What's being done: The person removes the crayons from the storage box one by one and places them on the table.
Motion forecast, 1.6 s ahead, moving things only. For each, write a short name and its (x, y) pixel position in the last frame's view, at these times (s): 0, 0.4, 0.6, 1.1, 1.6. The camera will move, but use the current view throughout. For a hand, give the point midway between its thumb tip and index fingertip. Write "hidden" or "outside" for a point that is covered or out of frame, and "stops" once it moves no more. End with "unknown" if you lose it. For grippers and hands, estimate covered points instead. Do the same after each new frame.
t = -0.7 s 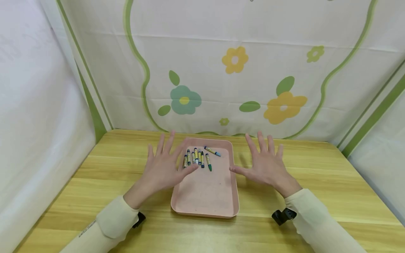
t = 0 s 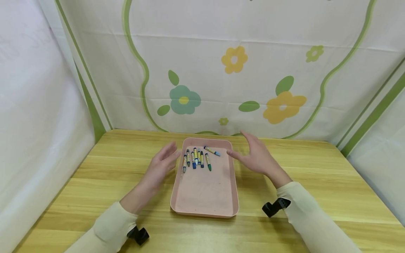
left hand: (176, 147) (179, 157) (180, 159) stops
right hand: (236, 140) (233, 132) (230, 130) (222, 128) (215, 129)

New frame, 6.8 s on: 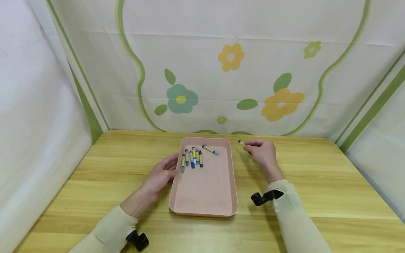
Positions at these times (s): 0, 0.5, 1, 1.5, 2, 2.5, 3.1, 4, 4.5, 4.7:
green crayon: (246, 148) (248, 153) (249, 154) stops
right hand: (244, 146) (247, 150) (248, 153) (249, 152) (250, 149) (248, 142) (242, 139) (226, 137) (217, 137) (215, 138)

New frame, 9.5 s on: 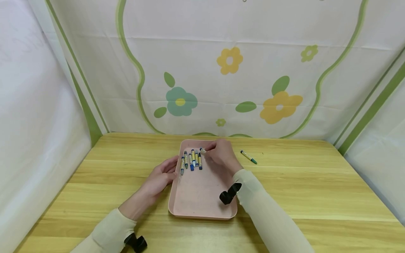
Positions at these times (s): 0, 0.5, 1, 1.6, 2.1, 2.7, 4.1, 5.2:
light blue crayon: (207, 153) (218, 145) (236, 142) (247, 149) (252, 150) (253, 154) (252, 155) hidden
right hand: (205, 153) (216, 145) (234, 141) (246, 148) (250, 150) (252, 153) (252, 151) (243, 145)

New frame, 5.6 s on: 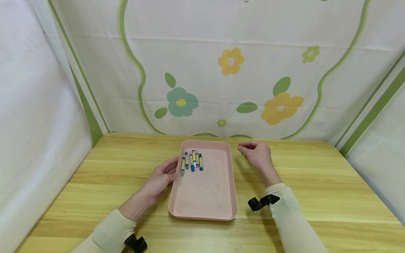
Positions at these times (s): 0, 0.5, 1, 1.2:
right hand: (240, 146) (231, 145) (219, 141) (213, 141)

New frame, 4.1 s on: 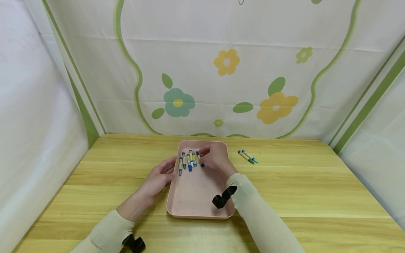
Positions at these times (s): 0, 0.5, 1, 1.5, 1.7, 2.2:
right hand: (197, 158) (197, 159) (199, 160) (202, 157) (204, 154) unknown

